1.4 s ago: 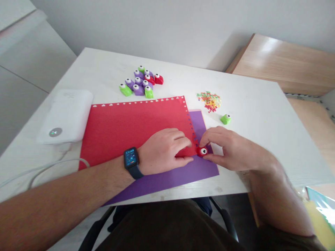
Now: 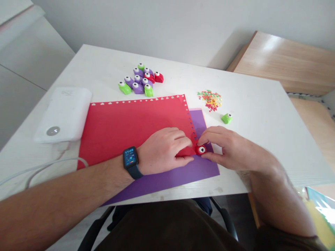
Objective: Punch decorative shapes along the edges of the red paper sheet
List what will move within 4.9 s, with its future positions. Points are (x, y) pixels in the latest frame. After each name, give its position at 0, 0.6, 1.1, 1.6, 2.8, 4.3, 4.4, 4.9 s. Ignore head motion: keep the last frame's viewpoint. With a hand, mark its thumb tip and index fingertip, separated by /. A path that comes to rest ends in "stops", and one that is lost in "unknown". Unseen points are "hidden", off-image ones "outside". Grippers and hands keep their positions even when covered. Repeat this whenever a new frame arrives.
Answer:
red craft punch: (200, 149) (203, 149) (200, 149) (200, 148) (203, 145) (202, 146) (204, 143) (205, 131)
left hand: (193, 156)/(187, 148) (193, 157)/(187, 148) (194, 156)/(187, 148) (194, 156)/(188, 148) (197, 157)/(198, 148) (191, 155)/(192, 144) (191, 155)/(191, 144) (191, 152)/(190, 150)
right hand: (205, 154)/(200, 150) (208, 152)/(204, 150) (205, 153)/(200, 150) (204, 154)/(200, 145) (197, 146)/(209, 153) (207, 149)/(203, 147) (207, 147)/(205, 144) (207, 135)/(205, 131)

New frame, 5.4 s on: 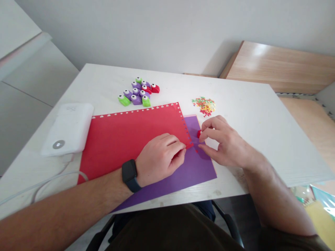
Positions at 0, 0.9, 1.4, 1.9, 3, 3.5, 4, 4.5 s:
red paper sheet: (137, 144) (136, 144) (135, 145) (135, 145) (143, 144) (142, 139) stops
red craft punch: (199, 134) (199, 134) (199, 134) (199, 134) (205, 128) (205, 128) (205, 129) (206, 126)
left hand: (185, 149)/(184, 152) (185, 149)/(184, 153) (185, 149)/(184, 153) (185, 150)/(184, 154) (153, 122)/(149, 109) (146, 118)/(139, 106) (146, 119)/(140, 110) (146, 119)/(141, 109)
right hand: (203, 145)/(201, 144) (200, 141)/(200, 145) (215, 110)/(213, 111) (211, 114)/(213, 113) (198, 131)/(197, 127) (199, 130)/(198, 126) (198, 130)/(198, 126) (200, 128)/(199, 122)

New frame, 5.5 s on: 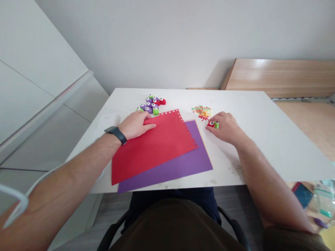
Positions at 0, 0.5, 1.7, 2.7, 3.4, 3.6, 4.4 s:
red paper sheet: (154, 142) (156, 145) (166, 153) (166, 153) (166, 153) (166, 153) (171, 156)
green craft punch: (155, 111) (155, 111) (155, 111) (165, 112) (180, 125) (183, 126) (196, 117)
left hand: (155, 124)/(150, 122) (154, 117)/(151, 117) (156, 115)/(152, 109) (167, 115)/(164, 109) (180, 129)/(180, 117) (181, 132)/(182, 121) (173, 125)/(170, 116)
right hand: (207, 126)/(209, 123) (212, 126)/(213, 124) (190, 147)/(188, 134) (190, 136)/(189, 128) (177, 131)/(181, 130) (180, 133)/(181, 129) (191, 119)/(194, 120)

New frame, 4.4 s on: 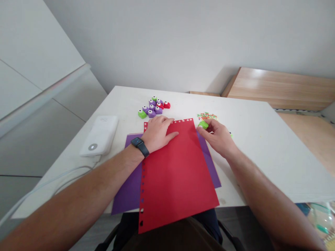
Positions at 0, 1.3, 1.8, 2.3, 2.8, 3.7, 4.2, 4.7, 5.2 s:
red paper sheet: (175, 167) (176, 176) (175, 179) (175, 180) (176, 180) (175, 183) stops
green craft punch: (203, 125) (203, 128) (203, 129) (202, 130) (200, 132) (199, 133) (199, 134) (198, 135) (197, 136)
left hand: (177, 131)/(174, 121) (173, 127)/(175, 129) (174, 128)/(175, 131) (174, 129)/(175, 131) (174, 130)/(176, 132) (175, 131)/(177, 132) (176, 132)/(176, 133) (177, 132)/(177, 133) (187, 139)/(183, 127)
right hand: (198, 128)/(201, 129) (198, 132)/(200, 130) (199, 131)/(199, 132) (198, 132)/(198, 132) (196, 136)/(197, 136) (194, 137)/(196, 137) (194, 138)/(196, 138) (194, 139)/(195, 139) (192, 140)/(193, 138)

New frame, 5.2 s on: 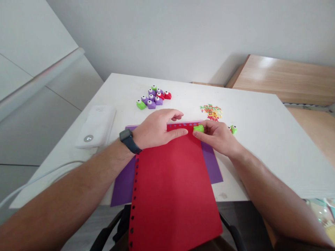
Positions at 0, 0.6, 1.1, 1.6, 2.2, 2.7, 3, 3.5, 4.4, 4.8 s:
green craft punch: (198, 130) (195, 131) (194, 130) (200, 123) (216, 110) (206, 117) (197, 125) (195, 126) stops
left hand: (188, 132)/(184, 119) (199, 144)/(194, 130) (198, 142)/(194, 129) (186, 130)/(186, 124) (181, 126)/(184, 122) stops
right hand: (193, 133)/(194, 132) (190, 137)/(191, 134) (190, 136)/(191, 133) (195, 127)/(196, 126) (211, 115)/(215, 106) (203, 122)/(207, 112) (193, 129)/(197, 123) (191, 131)/(195, 125) stops

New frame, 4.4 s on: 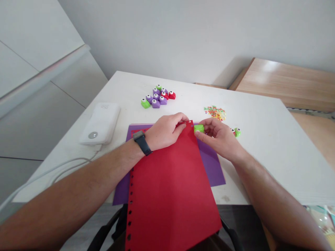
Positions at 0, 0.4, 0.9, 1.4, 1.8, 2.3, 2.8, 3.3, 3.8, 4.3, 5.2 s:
green craft punch: (199, 129) (199, 128) (199, 128) (200, 129) (200, 129) (199, 131) (196, 132) (196, 133) (196, 133) (195, 134) (194, 136)
left hand: (185, 125)/(189, 123) (185, 125)/(189, 124) (185, 125)/(190, 124) (185, 125)/(190, 124) (186, 125)/(190, 124) (186, 126)/(190, 125) (186, 127)/(191, 125) (187, 127)/(190, 125) (187, 127)/(191, 126) (198, 146)/(193, 125) (195, 146)/(189, 136)
right hand: (195, 133)/(198, 127) (195, 132)/(199, 127) (196, 132)/(199, 127) (196, 133)/(198, 128) (196, 134)/(198, 127) (195, 135)/(196, 128) (193, 137)/(193, 129) (192, 137)/(192, 130) (192, 138)/(192, 132) (192, 139)/(193, 135) (191, 141)/(192, 137)

